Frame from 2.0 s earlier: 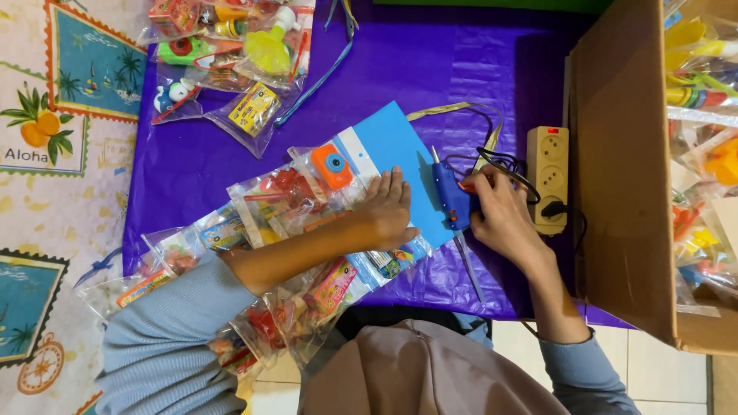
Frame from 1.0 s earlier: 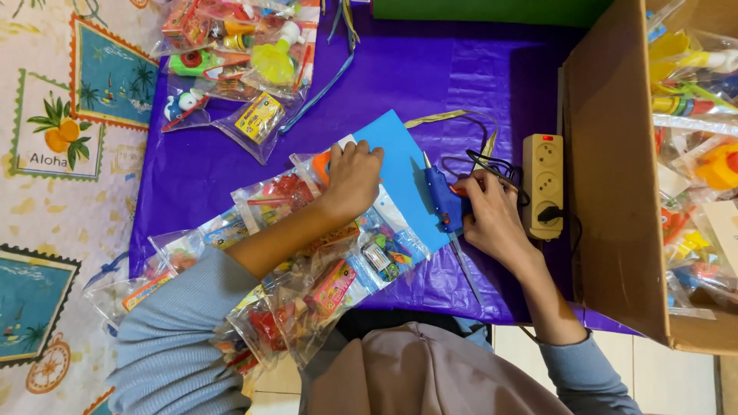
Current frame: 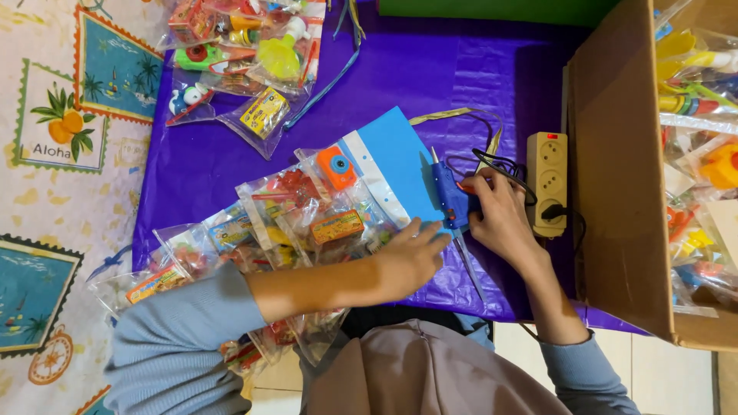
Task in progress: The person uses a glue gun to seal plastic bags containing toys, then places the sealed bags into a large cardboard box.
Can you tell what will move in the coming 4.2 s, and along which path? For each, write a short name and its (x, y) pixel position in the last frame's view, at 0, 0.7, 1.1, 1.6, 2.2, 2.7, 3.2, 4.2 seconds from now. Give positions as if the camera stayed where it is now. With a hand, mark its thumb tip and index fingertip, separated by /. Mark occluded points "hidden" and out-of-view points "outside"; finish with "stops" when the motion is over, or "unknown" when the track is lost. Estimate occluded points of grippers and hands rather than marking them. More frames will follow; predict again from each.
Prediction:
left hand: (429, 263)/(434, 263) (423, 273)/(435, 252) (409, 295)/(421, 254) (403, 303)/(392, 258) (393, 285)/(383, 248) stops
right hand: (477, 217)/(464, 187) (481, 223)/(468, 194) (477, 230)/(468, 195) (426, 234)/(410, 203) (384, 195)/(362, 173) (375, 171)/(355, 158) (361, 164)/(356, 149) (350, 163)/(330, 144)

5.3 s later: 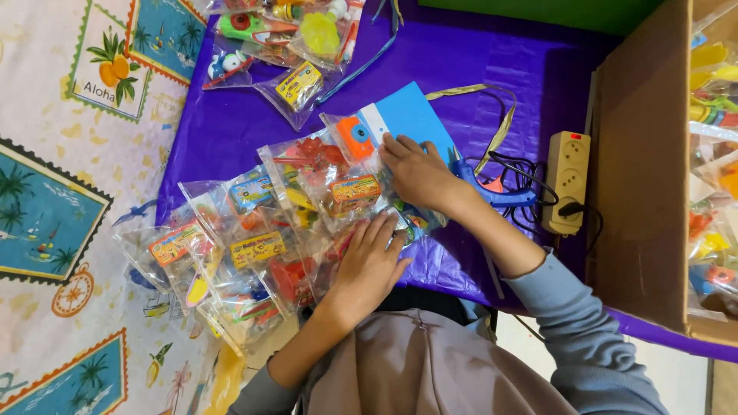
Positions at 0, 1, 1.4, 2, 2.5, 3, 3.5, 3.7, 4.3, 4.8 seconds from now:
blue display card with bagged toys: (314, 207) (318, 199) (355, 180) (355, 180) (324, 192) (312, 202) (317, 204) stops
left hand: (410, 258)/(403, 232) (482, 262)/(495, 256) (620, 216)/(662, 204) (610, 190)/(668, 173) (405, 188)/(400, 180) (362, 204)/(366, 193) (419, 152)/(439, 122) (432, 161)/(439, 131) (358, 157)/(362, 149) (364, 164)/(362, 159)
right hand: (400, 173)/(381, 151) (515, 233)/(503, 208) (671, 205)/(658, 169) (645, 250)/(641, 248) (642, 302)/(626, 249) (427, 258)/(405, 236) (414, 235)/(406, 215) (404, 222)/(396, 186) (429, 249)/(412, 218) (449, 246)/(442, 215)

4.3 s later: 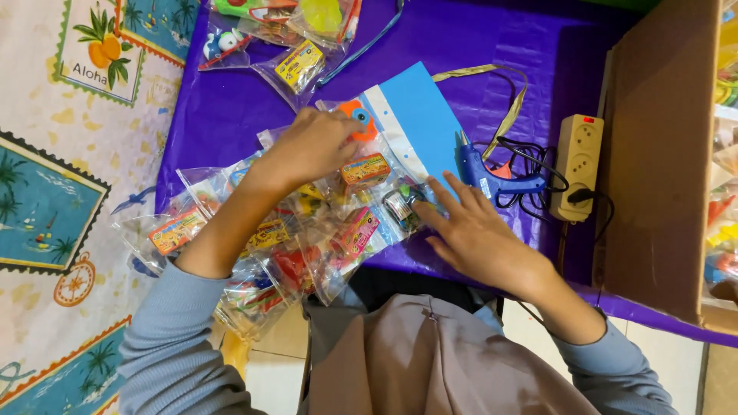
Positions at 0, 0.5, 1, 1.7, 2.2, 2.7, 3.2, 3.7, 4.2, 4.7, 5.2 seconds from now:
blue display card with bagged toys: (317, 196) (317, 194) (317, 179) stops
large cardboard box: (678, 167) (678, 167) (678, 167) (678, 167) outside outside outside outside outside outside outside
left hand: (359, 144)/(364, 135) (366, 150)/(364, 144) (464, 145)/(476, 132) (643, 223)/(726, 168) (632, 214)/(687, 168) (654, 215)/(682, 168) (662, 217)/(679, 171) (663, 216)/(671, 169) (664, 222)/(656, 182) (643, 227)/(641, 188) (663, 216)/(665, 173)
right hand: (432, 240)/(415, 208) (453, 236)/(446, 204) (495, 255)/(496, 213) outside (656, 266)/(650, 217) (697, 214)/(722, 204) (670, 228)/(658, 211) (637, 229)/(628, 222) (661, 237)/(662, 212) (649, 248)/(653, 220) (676, 229)/(691, 202)

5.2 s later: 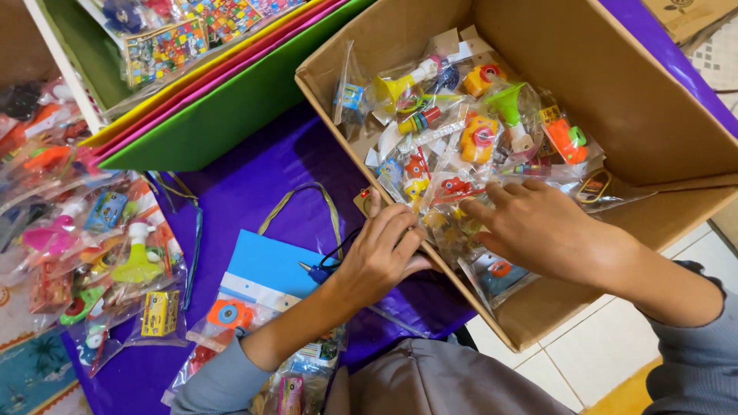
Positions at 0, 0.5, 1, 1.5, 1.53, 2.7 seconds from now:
large cardboard box: (513, 156) (502, 152) (504, 142) (498, 141) (497, 141) (491, 152)
left hand: (444, 263)/(421, 233) (429, 266)/(412, 238) (442, 246)/(432, 211) (432, 248)/(418, 223) (432, 248)/(417, 224) (379, 196)/(382, 188)
right hand: (478, 236)/(472, 208) (469, 244)/(461, 215) (469, 245)/(453, 215) (460, 265)/(445, 237) (460, 266)/(443, 237) (440, 263)/(475, 259)

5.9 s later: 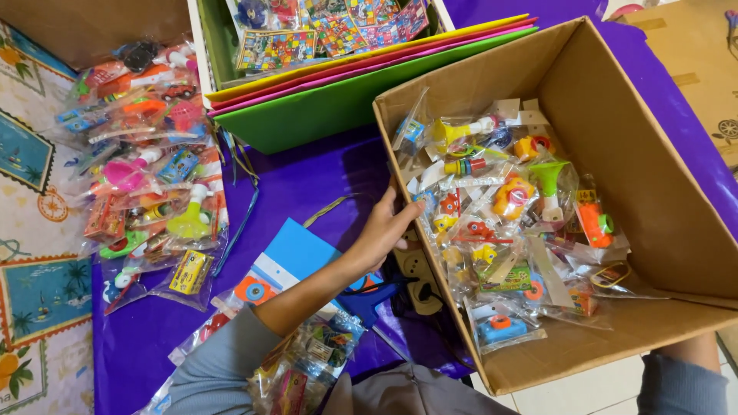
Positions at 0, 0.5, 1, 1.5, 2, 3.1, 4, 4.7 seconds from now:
large cardboard box: (553, 207) (547, 203) (548, 202) (548, 210) (539, 213) (532, 211) stops
bagged yellow toy camera: (513, 197) (513, 197) (513, 197) (513, 197) (513, 197) (541, 176) (548, 160) (539, 177)
bagged small blue toy box: hidden hidden hidden (423, 199) (423, 199) (430, 204) (458, 182) hidden
left hand: (435, 198)/(394, 180) (428, 200)/(392, 180) (426, 201)/(377, 167) (443, 239)/(442, 213) (444, 259)/(437, 253) (435, 252)/(428, 246) (433, 254)/(433, 247) (431, 257)/(433, 248)

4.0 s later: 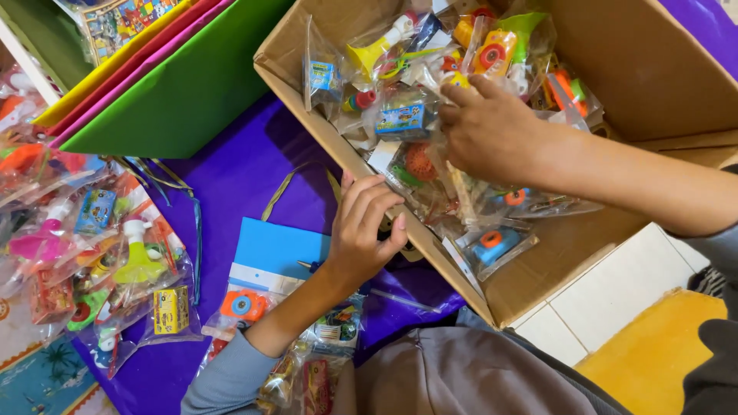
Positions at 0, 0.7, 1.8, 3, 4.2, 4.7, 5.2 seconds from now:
large cardboard box: (490, 127) (486, 128) (505, 122) (504, 130) (503, 128) (499, 129) (507, 132)
bagged yellow toy trumpet: (376, 48) (376, 48) (378, 135) (362, 134) stops
bagged yellow toy camera: (492, 55) (484, 93) (484, 93) (484, 93) (484, 93) (481, 93) (501, 94)
bagged small blue toy box: (401, 118) hidden (436, 208) (396, 133) stops
right hand: (450, 165)/(459, 146) (432, 208)/(444, 210) (434, 178)/(410, 164) (513, 234)/(509, 231) (519, 156)/(508, 138) (479, 159)/(459, 143) (495, 166)/(486, 159)

